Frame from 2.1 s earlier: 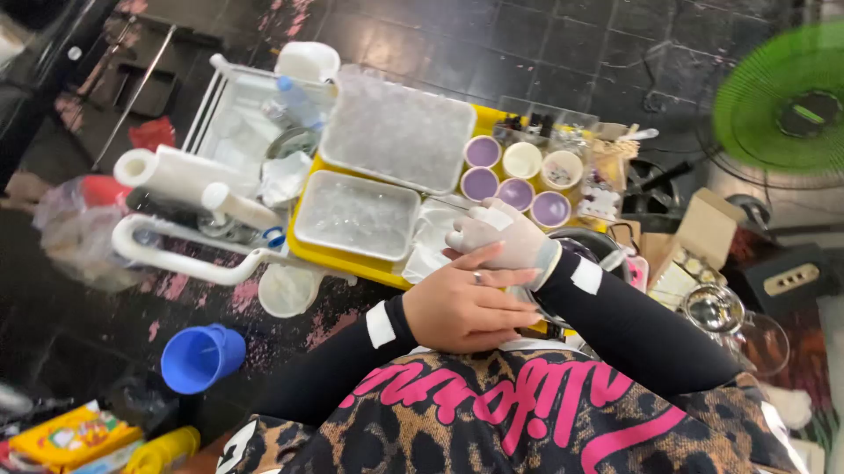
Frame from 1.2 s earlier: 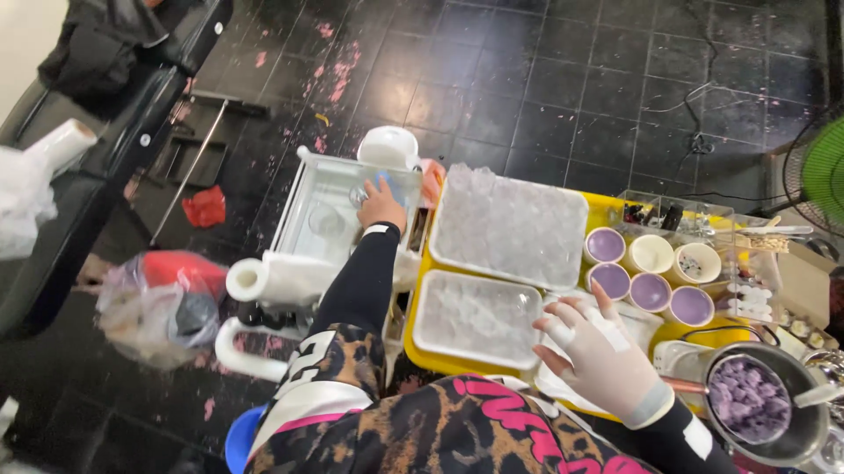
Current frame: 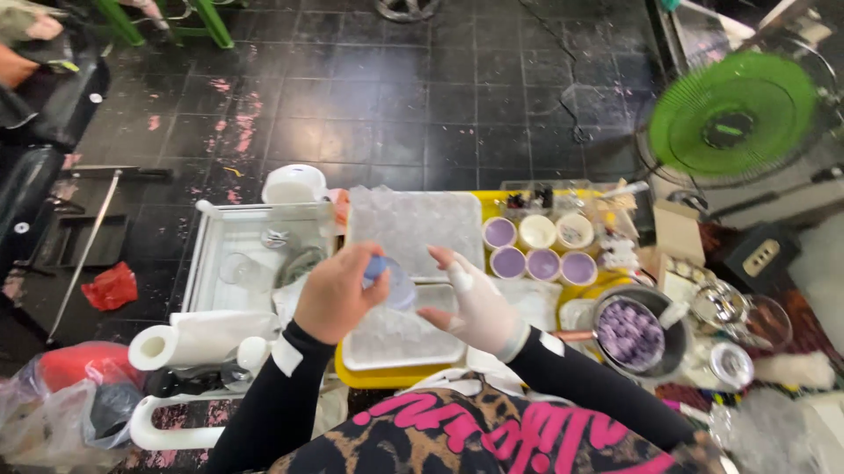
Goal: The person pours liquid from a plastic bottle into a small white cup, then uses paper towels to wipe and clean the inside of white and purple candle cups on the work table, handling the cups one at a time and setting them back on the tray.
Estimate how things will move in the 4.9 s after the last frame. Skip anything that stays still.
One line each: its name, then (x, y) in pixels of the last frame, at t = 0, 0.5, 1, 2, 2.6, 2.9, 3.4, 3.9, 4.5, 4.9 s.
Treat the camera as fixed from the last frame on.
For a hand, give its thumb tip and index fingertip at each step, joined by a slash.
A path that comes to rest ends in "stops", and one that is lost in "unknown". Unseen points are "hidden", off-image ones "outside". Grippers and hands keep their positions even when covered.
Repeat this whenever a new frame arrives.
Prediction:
clear plastic bottle: (392, 283) (550, 289) (461, 318) (433, 332) (442, 320) (424, 294) (443, 300) (460, 318) (461, 333) (467, 338)
blue bottle cap: (374, 267) (593, 270) (469, 301) (430, 314) (442, 304) (422, 275) (459, 284) (486, 315) hidden hidden
empty white paper cup: (537, 232) (537, 232) (537, 232) (524, 209) (525, 234) (479, 307) (513, 306) (524, 304) stops
left hand: (385, 275)/(377, 253) (518, 340)/(497, 257) (473, 331)/(445, 302) (455, 343)/(431, 320) (461, 335)/(440, 314) (442, 305)/(418, 283) (448, 321)/(431, 285) (451, 340)/(452, 304) (458, 358)/(469, 319) (456, 369)/(479, 320)
right hand: (422, 314)/(432, 248) (503, 316)/(520, 262) (533, 228)/(531, 222) (528, 228)/(526, 226) (541, 264)/(532, 251) (483, 339)/(486, 323) (495, 336)/(510, 326) (512, 337)/(515, 321) (478, 337)/(470, 317) (497, 353)/(466, 331)

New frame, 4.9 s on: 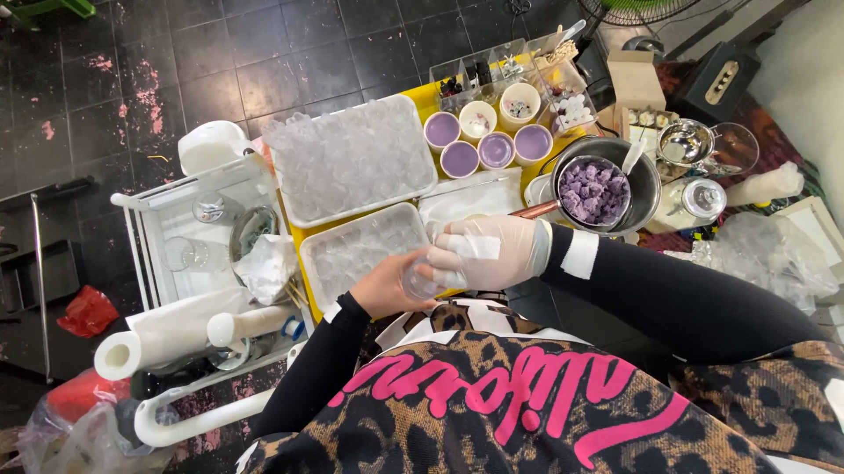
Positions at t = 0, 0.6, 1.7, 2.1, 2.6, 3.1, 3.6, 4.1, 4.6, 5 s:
clear plastic bottle: (421, 279) (429, 274) (422, 252) (424, 254) (408, 258) (401, 252) (398, 242) stops
empty white paper cup: (480, 222) (480, 222) (480, 222) (488, 225) (467, 235) (476, 236) stops
left hand: (433, 307)/(442, 253) (441, 305)/(443, 261) (421, 270)/(415, 234) (418, 274)/(414, 237) (397, 279)/(395, 241) (378, 268)/(393, 230) (372, 244)/(395, 219) (374, 239)/(396, 215) stops
right hand: (457, 282)/(418, 272) (485, 290)/(452, 289) (491, 257)/(523, 235) (470, 252)/(492, 213) (452, 260)/(467, 222) (461, 264)/(469, 220) stops

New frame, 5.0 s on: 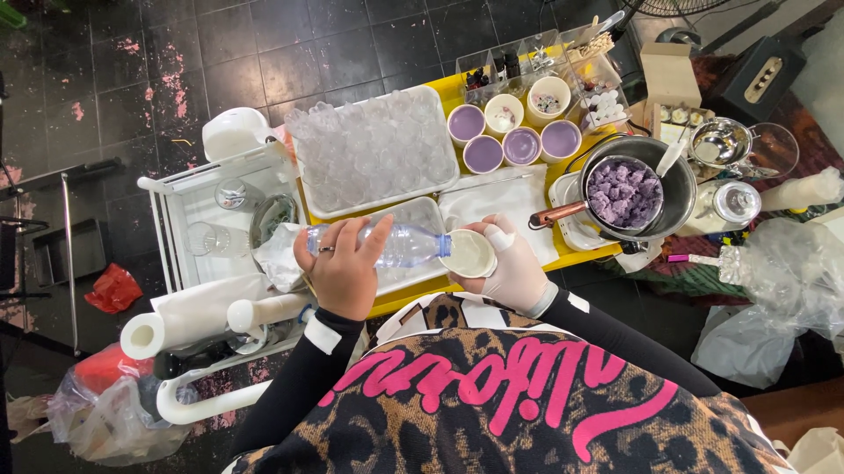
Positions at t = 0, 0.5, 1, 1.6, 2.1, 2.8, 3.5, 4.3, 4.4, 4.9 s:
clear plastic bottle: (386, 244) (388, 242) (389, 243) (393, 239) (429, 234) (450, 210) (434, 220) (444, 221) (445, 221) (438, 227)
empty white paper cup: (467, 253) (471, 255) (471, 254) (477, 256) (525, 258) (688, 242) (670, 229) stops
left hand: (364, 242)/(387, 219) (363, 238)/(390, 218) (368, 239)/(393, 219) (370, 236)/(397, 216) (423, 248)/(426, 209) (460, 226)/(444, 188) (451, 228)/(425, 202) (461, 229)/(437, 201) (461, 228)/(437, 202) (452, 234)/(428, 209)
right hand: (453, 278)/(463, 233) (455, 278)/(467, 234) (457, 279)/(469, 233) (463, 281)/(474, 235) (501, 286)/(527, 231) (661, 257)/(703, 222) (650, 249)/(678, 207) (656, 255)/(676, 207) stops

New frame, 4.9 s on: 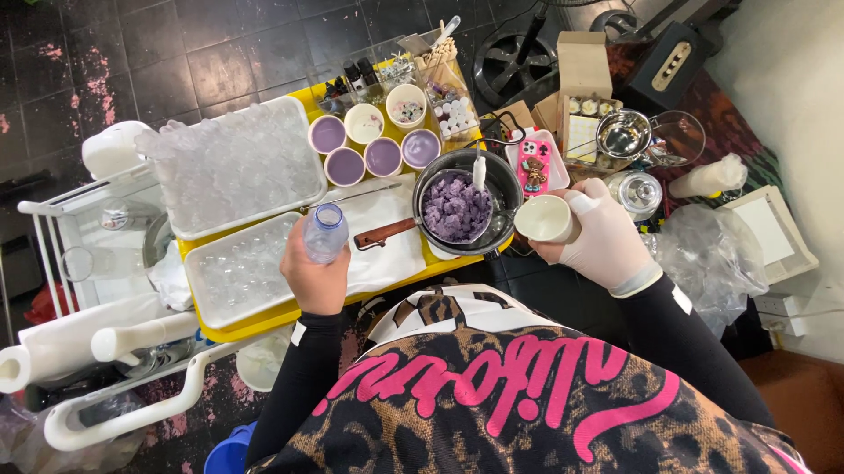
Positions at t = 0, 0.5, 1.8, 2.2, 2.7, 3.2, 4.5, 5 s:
clear plastic bottle: (326, 234) (323, 243) (323, 227) (346, 217) (363, 229) (355, 226) stops
empty white paper cup: (545, 220) (530, 223) (518, 206) (516, 244) (450, 256) stops
left hand: (344, 240)/(311, 216) (343, 247)/(305, 226) (341, 240)/(308, 206) (344, 223)/(337, 188) (339, 223)/(369, 200) (328, 212)/(371, 200) (331, 203)/(375, 196) (334, 203)/(378, 196)
right hand: (533, 247)/(549, 200) (527, 254)/(534, 203) (515, 240)/(538, 209) (492, 265)/(534, 217) (432, 287)/(452, 232) stops

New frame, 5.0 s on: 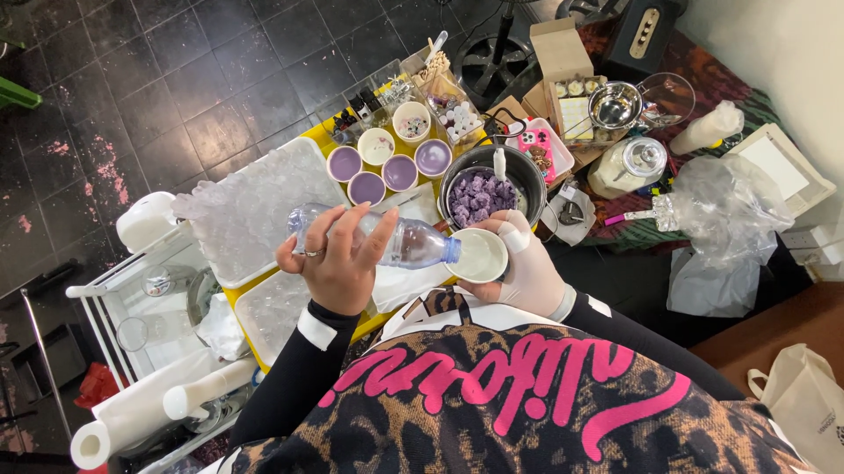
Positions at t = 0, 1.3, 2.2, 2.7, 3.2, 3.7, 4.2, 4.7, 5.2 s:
clear plastic bottle: (378, 237) (361, 257) (362, 256) (364, 256) stops
empty white paper cup: (476, 255) (556, 216) (557, 214) (553, 213) (551, 214) (550, 214) (543, 215) (525, 215) (525, 208)
left hand: (353, 225)/(395, 210) (356, 258)/(345, 233) (366, 259)/(350, 233) (375, 260)/(352, 233) (380, 262)/(354, 233) stops
right hand: (462, 289)/(472, 232) (538, 239)/(565, 195) (542, 236)/(562, 192) (540, 238)/(556, 194) (541, 240)/(553, 193) (544, 244)/(548, 193) (536, 247)/(543, 197) (523, 251)/(530, 207) (525, 223)/(515, 202)

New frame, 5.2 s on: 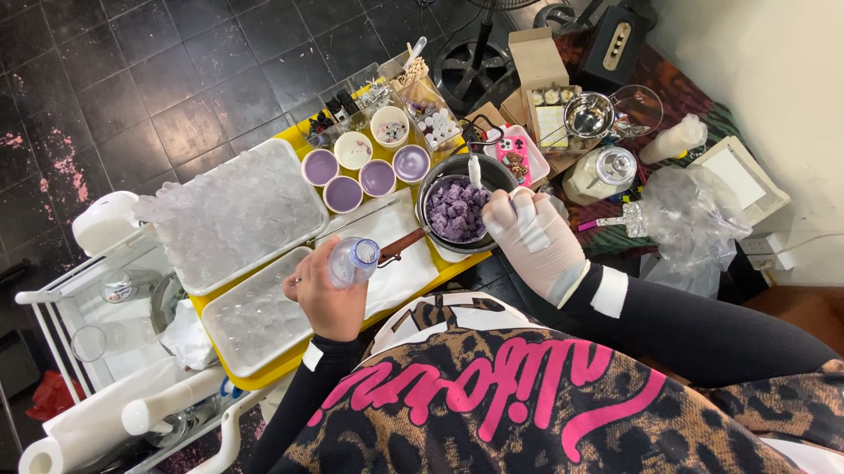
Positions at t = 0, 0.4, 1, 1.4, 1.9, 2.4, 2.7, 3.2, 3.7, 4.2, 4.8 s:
clear plastic bottle: (351, 262) (342, 263) (317, 272) (297, 284) (264, 312) (252, 329) (259, 324) (293, 299) (304, 326) (327, 317) (326, 322)
blue bottle cap: hidden hidden hidden hidden hidden hidden hidden (284, 275) (304, 289) (324, 304) (344, 302)
empty white paper cup: (508, 210) (509, 204) (523, 225) (397, 242) (331, 135) (344, 133) (325, 150) (270, 184) stops
left hand: (364, 265)/(334, 239) (359, 265)/(328, 242) (343, 272)/(301, 253) (322, 286)/(281, 269) (289, 313)/(245, 294) (280, 326)/(234, 315) (285, 324)/(239, 312) (314, 310)/(276, 284) (317, 343)/(304, 306) (332, 341)/(311, 298) (326, 340)/(304, 306)
right hand: (508, 225)/(498, 204) (513, 231)/(515, 178) (524, 240)/(536, 190) (396, 273)/(407, 205) (329, 158)/(357, 118) (342, 161)/(372, 118) (328, 157)/(336, 150) (299, 295)/(244, 273) (325, 327)/(292, 336) (340, 334)/(309, 302) (341, 319)/(355, 289)

